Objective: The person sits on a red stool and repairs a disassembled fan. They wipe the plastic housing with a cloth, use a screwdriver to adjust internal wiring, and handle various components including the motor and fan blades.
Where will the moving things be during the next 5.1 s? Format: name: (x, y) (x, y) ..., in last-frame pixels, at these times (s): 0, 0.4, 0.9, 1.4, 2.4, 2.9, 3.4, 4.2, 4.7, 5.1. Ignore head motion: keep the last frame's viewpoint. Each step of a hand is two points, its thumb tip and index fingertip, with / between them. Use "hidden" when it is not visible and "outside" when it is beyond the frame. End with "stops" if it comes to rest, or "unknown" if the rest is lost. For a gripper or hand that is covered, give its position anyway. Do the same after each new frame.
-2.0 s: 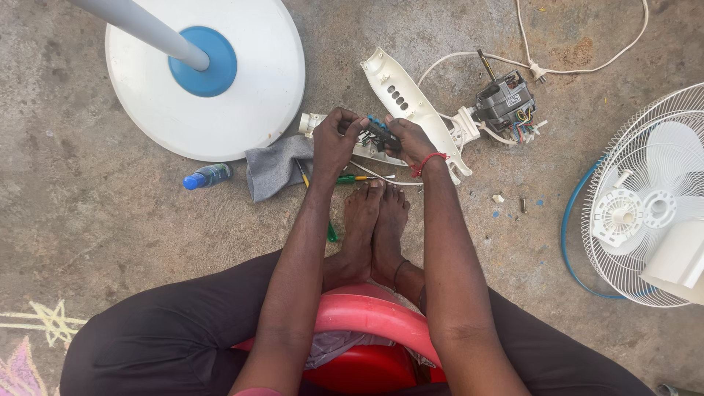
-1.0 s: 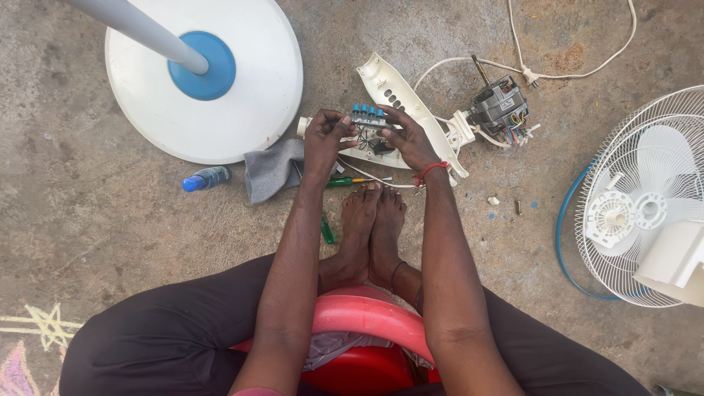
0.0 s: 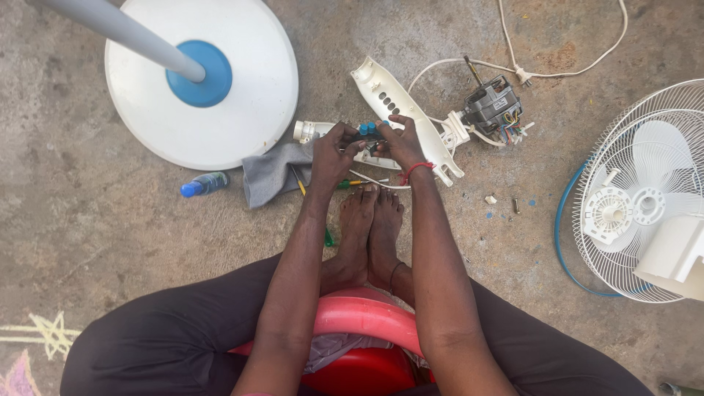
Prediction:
switch assembly with blue buttons: (371, 132) (374, 130) (375, 127) (373, 131) (376, 128) (371, 129) (372, 128) (377, 126) (367, 98) (367, 98)
gray cloth: (272, 174) (272, 174) (272, 174) (272, 174) (272, 174) (272, 174) (272, 174) (272, 174) (256, 189) (303, 166)
left hand: (363, 144)/(355, 137) (360, 143)/(356, 134) (358, 141)/(353, 133) (357, 142)/(352, 133) (355, 142)/(352, 136) (356, 141)/(350, 133) (355, 141)/(351, 132) (356, 142)/(353, 134) (303, 168)/(292, 150) (291, 159)/(283, 151)
right hand: (378, 123)/(393, 119) (370, 123)/(396, 113) (372, 127)/(391, 112) (391, 119)/(377, 123) (361, 131)/(390, 113) (387, 119)/(381, 113) (380, 120)/(380, 115) (367, 130)/(387, 114) (391, 125)/(387, 128) (431, 133)/(373, 116)

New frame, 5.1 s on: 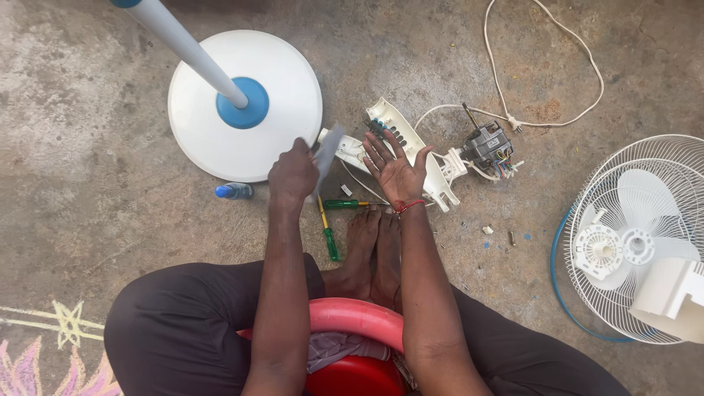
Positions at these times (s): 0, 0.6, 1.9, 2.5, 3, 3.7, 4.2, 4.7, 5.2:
switch assembly with blue buttons: (380, 129) (380, 129) (370, 146) (382, 139) (382, 145) (373, 143) (368, 142) (372, 132) (378, 135)
gray cloth: (326, 154) (354, 128) (374, 155) (381, 158) (381, 167) (377, 157) (388, 168) (376, 157) (378, 159)
left hand: (312, 161)/(306, 155) (361, 138)/(353, 116) (360, 147)/(364, 142) (374, 149)/(368, 138) (378, 148)/(373, 140) (369, 145)/(367, 143) (356, 140)/(357, 138) (358, 138)/(360, 138) (374, 150)/(371, 147)
right hand: (432, 146)/(384, 132) (371, 146)/(352, 140) (363, 150)/(370, 138) (383, 138)/(385, 135) (397, 137)/(389, 136) (379, 140)/(376, 130) (399, 155)/(393, 149) (405, 145)/(389, 138) (383, 138)/(386, 134)

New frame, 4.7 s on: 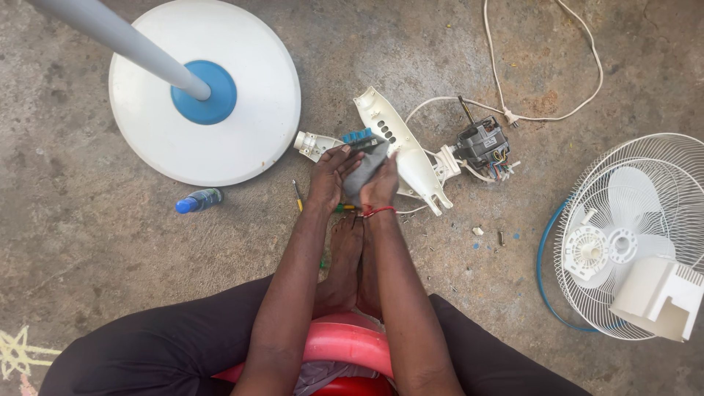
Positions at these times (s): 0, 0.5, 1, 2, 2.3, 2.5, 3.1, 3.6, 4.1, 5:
switch assembly with blue buttons: (359, 139) (365, 142) (362, 146) (351, 140) (337, 148) (332, 143) (350, 123) stops
gray cloth: (364, 171) (366, 175) (369, 180) (359, 186) (371, 178) (416, 162) (395, 145) (405, 118) (569, 125) (526, 155)
white housing cover with four holes: (403, 150) (403, 150) (403, 150) (403, 150) (403, 150) (403, 150) (386, 116) (360, 201) hidden hidden
left hand: (345, 149)/(346, 147) (361, 163)/(358, 159) (355, 164)/(354, 158) (360, 155)/(342, 141) (349, 150)/(340, 161) (344, 150)/(324, 146) (346, 146)/(331, 128) (397, 179)/(375, 111) (363, 217)/(426, 205) (389, 228)/(396, 202)
right hand: (396, 155)/(378, 145) (372, 148)/(375, 141) (383, 141)/(373, 145) (356, 159)/(364, 152) (371, 156)/(370, 156) (442, 128)/(443, 127) (399, 109)/(402, 102) (415, 59)/(414, 48) (677, 103)/(677, 71) (597, 128)/(598, 98)

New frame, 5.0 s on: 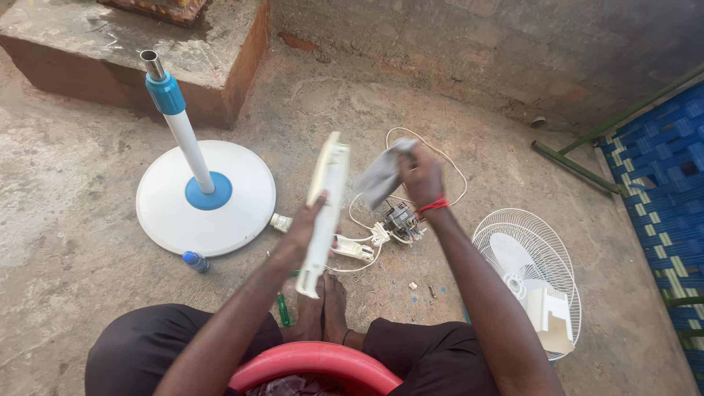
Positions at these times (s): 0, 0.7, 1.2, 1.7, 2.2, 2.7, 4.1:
gray cloth: (383, 173) (401, 178) (419, 167) (412, 193) (443, 155) (415, 160) (413, 180)
white housing cover with four holes: (324, 211) (352, 235) (346, 233) (360, 237) (349, 213) (344, 167) (307, 186)
left hand: (324, 191)/(332, 206) (345, 208)/(355, 216) (332, 206)/(346, 224) (347, 217)/(352, 242) (341, 199)/(340, 206) (332, 199)/(315, 156) (295, 214)/(284, 183)
right hand: (400, 155)/(398, 147) (395, 168)/(400, 159) (432, 148)/(432, 148) (405, 177)/(412, 170) (467, 145)/(460, 137) (433, 152)/(427, 149) (420, 169)/(423, 168)

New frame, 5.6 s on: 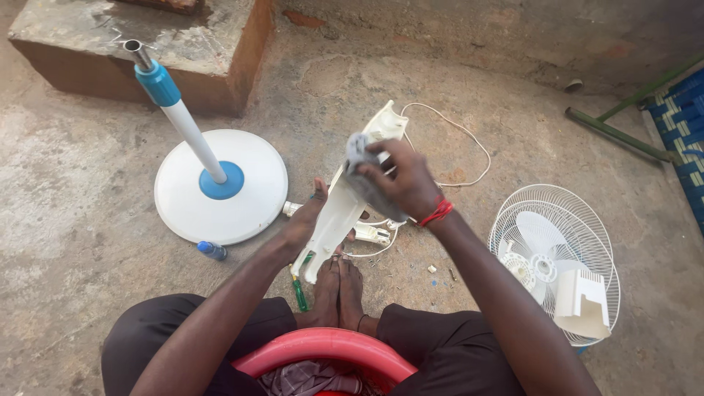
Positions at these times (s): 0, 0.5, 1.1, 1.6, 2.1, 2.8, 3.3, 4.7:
gray cloth: (366, 173) (357, 177) (380, 171) (358, 187) (366, 166) (327, 177) (329, 176) (391, 169)
white housing cover with four holes: (345, 198) (348, 208) (342, 198) (350, 208) (346, 197) (323, 160) (320, 164) (312, 161)
left hand: (316, 183)/(355, 211) (337, 199)/(350, 203) (322, 183)/(344, 192) (337, 193)/(348, 205) (337, 196)/(344, 187) (308, 180)/(314, 164) (302, 172)/(322, 170) (311, 184)/(297, 125)
right hand: (361, 172)/(370, 152) (345, 196)/(357, 187) (386, 174)/(384, 161) (362, 199)/(369, 192) (378, 179)/(368, 164) (349, 186)/(343, 172) (349, 187)/(345, 173) (396, 162)/(392, 150)

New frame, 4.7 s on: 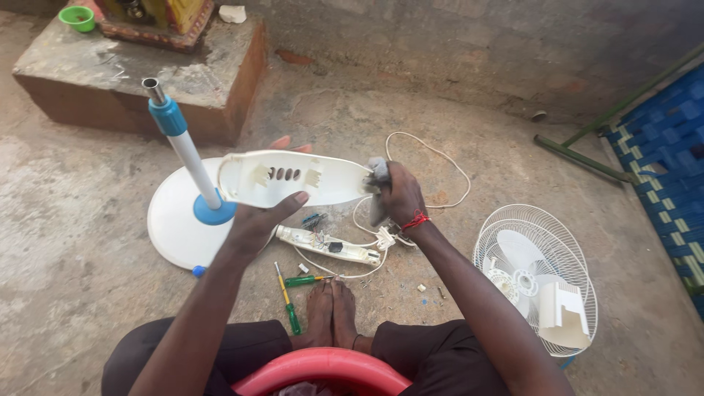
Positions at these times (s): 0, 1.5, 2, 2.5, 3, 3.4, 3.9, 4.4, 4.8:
gray cloth: (378, 185) (351, 181) (349, 189) (380, 233) (380, 233) (384, 184) (370, 172) (335, 190) (451, 151)
white housing cover with four holes: (303, 179) (348, 200) (341, 196) (294, 211) (315, 232) (350, 208) (352, 188) (353, 163) (392, 191)
left hand: (303, 201)/(288, 145) (320, 207)/(339, 214) (318, 202)/(334, 203) (301, 237)/(279, 214) (318, 261)/(297, 240) (328, 250)/(322, 196) (338, 237)/(293, 172) (337, 227)/(282, 166) (362, 247)/(330, 186)
right hand: (383, 178)/(379, 166) (364, 196)/(358, 186) (357, 203)/(356, 192) (385, 233)/(384, 228) (379, 231)/(385, 227) (384, 187)/(386, 165) (371, 180)/(375, 163) (343, 210)/(335, 185) (452, 141)/(469, 125)

